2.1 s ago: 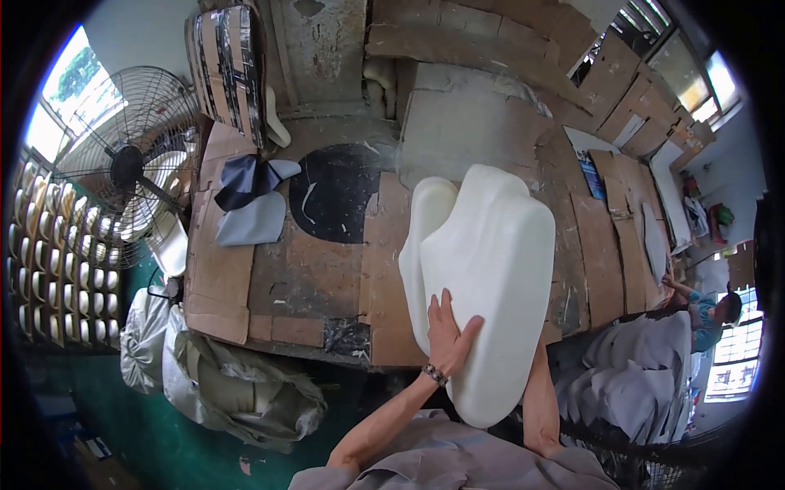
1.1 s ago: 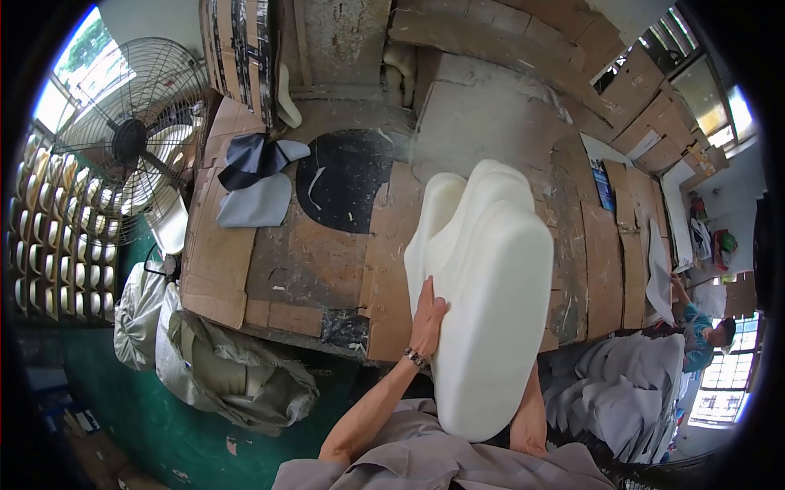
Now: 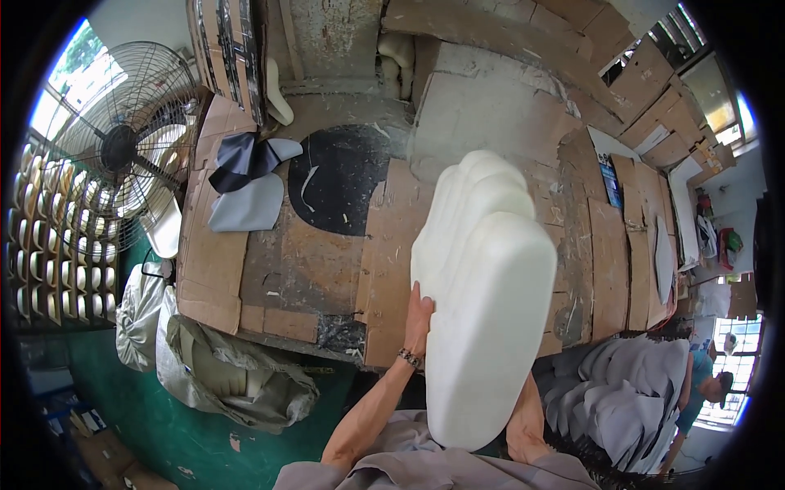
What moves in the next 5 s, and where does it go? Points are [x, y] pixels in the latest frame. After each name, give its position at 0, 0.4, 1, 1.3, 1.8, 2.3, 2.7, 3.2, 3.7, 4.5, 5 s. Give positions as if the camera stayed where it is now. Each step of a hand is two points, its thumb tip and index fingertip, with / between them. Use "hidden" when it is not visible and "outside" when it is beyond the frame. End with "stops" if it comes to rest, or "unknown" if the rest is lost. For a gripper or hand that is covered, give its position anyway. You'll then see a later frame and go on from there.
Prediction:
white foam seat cushion: [491, 328] [481, 287] [481, 302] [495, 278] [488, 281] [505, 290] [496, 241] [485, 247] [502, 248] [502, 247] [493, 249]
white foam seat cushion: [493, 200] [494, 170] [498, 185] [482, 188] [462, 200] [464, 369] stops
white foam seat cushion: [488, 183] [494, 155] [510, 166] hidden hidden hidden hidden hidden hidden hidden hidden
white foam seat cushion: [485, 167] [493, 141] [513, 149] hidden hidden hidden hidden hidden hidden hidden hidden
white foam seat cushion: [424, 251] [432, 216] [448, 212] hidden hidden hidden hidden hidden hidden hidden hidden
metal spray gun with green collar: hidden hidden hidden hidden hidden hidden hidden hidden hidden [552, 459] outside
left hand: [428, 297]/[422, 280] [436, 247]/[428, 239] [432, 282]/[435, 265] [451, 235]/[457, 228] [462, 329]/[440, 299] [474, 374]/[446, 345] [470, 319]/[447, 303] [458, 321]/[424, 298] [466, 321]/[436, 299] [459, 326]/[430, 299] [455, 358]/[435, 337]

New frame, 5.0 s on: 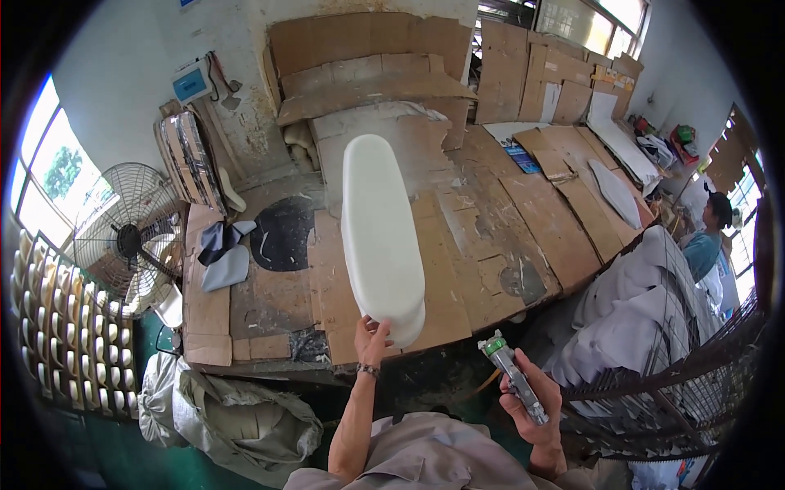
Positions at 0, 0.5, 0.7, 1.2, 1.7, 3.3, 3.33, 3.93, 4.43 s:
metal spray gun with green collar: [515, 377] [528, 393] [526, 400] [523, 408] [543, 404] [542, 442] [542, 441] [562, 419] [564, 406]
left hand: [388, 320]/[373, 314] [382, 320]/[374, 315] [375, 332]/[370, 327] [352, 432]/[351, 429] [354, 422]/[355, 424] [372, 353]/[372, 345] [372, 349]/[371, 341] [380, 323]/[377, 314] [381, 315]/[380, 296]
right hand: [501, 395]/[519, 351] [511, 409]/[531, 368] [514, 413]/[534, 375] [512, 424]/[532, 381] [528, 422]/[548, 384] [538, 451]/[547, 419] [538, 452]/[547, 419] [551, 433]/[562, 403] [551, 423]/[568, 382]

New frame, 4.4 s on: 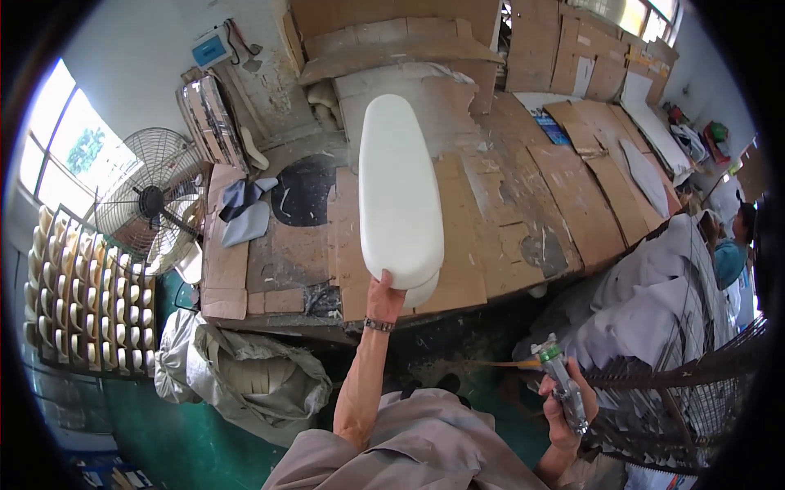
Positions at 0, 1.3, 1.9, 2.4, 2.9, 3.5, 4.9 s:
white foam seat cushion: [400, 194] [216, 225] [235, 232] stops
white foam seat cushion: [421, 292] [421, 292] [421, 292] [421, 292] [421, 292] [421, 292] [383, 213]
metal spray gun with green collar: [563, 385] [441, 340] [496, 387] [516, 430] [527, 461] [528, 468] [529, 426]
left hand: [386, 271]/[388, 252] [249, 259]/[254, 259] [353, 396]/[351, 398] [355, 365]/[357, 364] [365, 429]/[362, 427] [375, 377]/[375, 372] [381, 295]/[379, 275]
right hand: [547, 403]/[571, 358] [435, 352]/[448, 319] [480, 400]/[508, 366] [498, 442]/[525, 412] [516, 473]/[536, 444] [518, 480]/[534, 452] [514, 440]/[535, 407]

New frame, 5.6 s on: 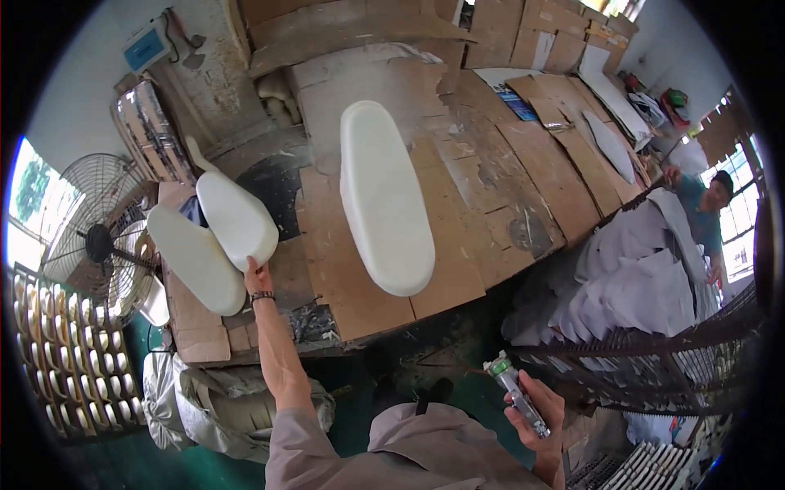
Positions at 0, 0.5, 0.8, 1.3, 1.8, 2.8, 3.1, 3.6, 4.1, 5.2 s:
white foam seat cushion: [386, 200] [386, 200] [386, 200] [386, 200] [386, 200] [386, 200] [381, 203] [307, 197] [157, 229] [174, 225]
metal spray gun with green collar: [518, 394] [545, 397] [563, 408] [571, 428] [567, 442] [575, 435] [577, 427] [526, 418] [451, 400] [507, 370]
left hand: [248, 256]/[248, 251] [307, 337]/[311, 331] [354, 407]/[356, 408] [360, 407]/[356, 404] [370, 409]/[367, 406] [386, 304]/[377, 294] [389, 285]/[385, 273] [332, 287]/[324, 262] [171, 274]/[166, 263] [348, 403]/[348, 401]
right hand: [506, 411]/[519, 374] [535, 406]/[557, 368] [550, 420]/[569, 385] [562, 440]/[576, 409] [560, 451]/[574, 421] [567, 446]/[580, 419] [567, 439]/[582, 409] [524, 424]/[530, 398] [454, 405]/[449, 381] [496, 384]/[514, 345]

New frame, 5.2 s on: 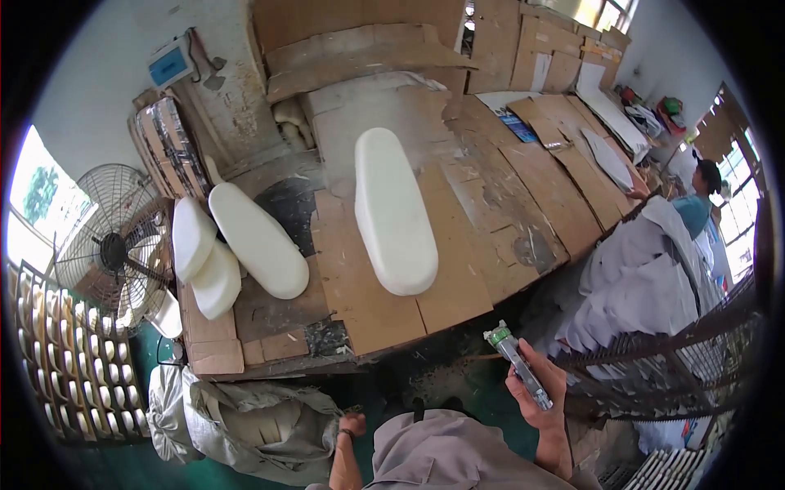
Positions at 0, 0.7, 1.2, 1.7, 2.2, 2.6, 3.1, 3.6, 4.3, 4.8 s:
white foam seat cushion: [396, 212] [396, 212] [396, 212] [396, 212] [396, 212] [395, 215] [389, 200] [247, 208] [245, 235] [245, 235]
metal spray gun with green collar: [519, 365] [567, 399] [571, 417] [570, 422] [571, 425] [578, 423] [554, 413] [492, 400] [515, 380] [554, 362]
left hand: [360, 417]/[359, 415] [371, 409]/[367, 406] [376, 425]/[374, 423] [380, 416]/[377, 414] [390, 379]/[388, 374] [392, 298]/[386, 290] [394, 258]/[382, 246] [268, 268]/[256, 257] [298, 312]/[297, 306] [385, 424]/[388, 422]
right hand: [510, 379]/[524, 341] [557, 412]/[572, 379] [562, 430]/[575, 398] [564, 431]/[577, 400] [562, 442]/[573, 411] [567, 439]/[581, 409] [547, 426]/[560, 391] [488, 411]/[493, 377] [512, 390]/[519, 356] [549, 373]/[554, 339]

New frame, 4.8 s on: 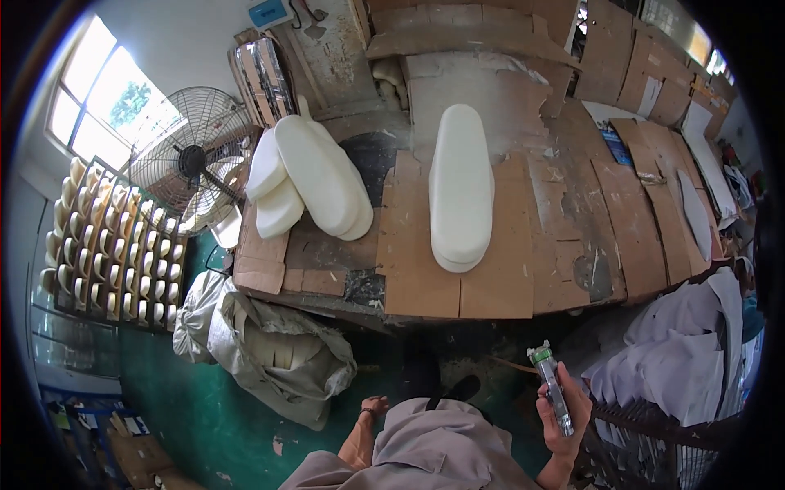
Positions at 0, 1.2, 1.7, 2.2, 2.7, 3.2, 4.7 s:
white foam seat cushion: [461, 185] [461, 185] [461, 185] [461, 185] [461, 185] [461, 185] [428, 164]
metal spray gun with green collar: [552, 388] [491, 314] [500, 318] [552, 351] [567, 374] [562, 384] [551, 367]
left hand: [385, 391]/[389, 391] [316, 152]/[297, 143] [400, 294]/[401, 288] [378, 386]/[374, 388] [402, 344]/[401, 342] [416, 327]/[403, 303] [416, 233]/[418, 224]
right hand: [542, 398]/[562, 363] [482, 321]/[497, 296] [494, 329]/[507, 299] [544, 358]/[567, 326] [552, 388]/[574, 355] [549, 399]/[570, 364] [543, 375]/[558, 346]

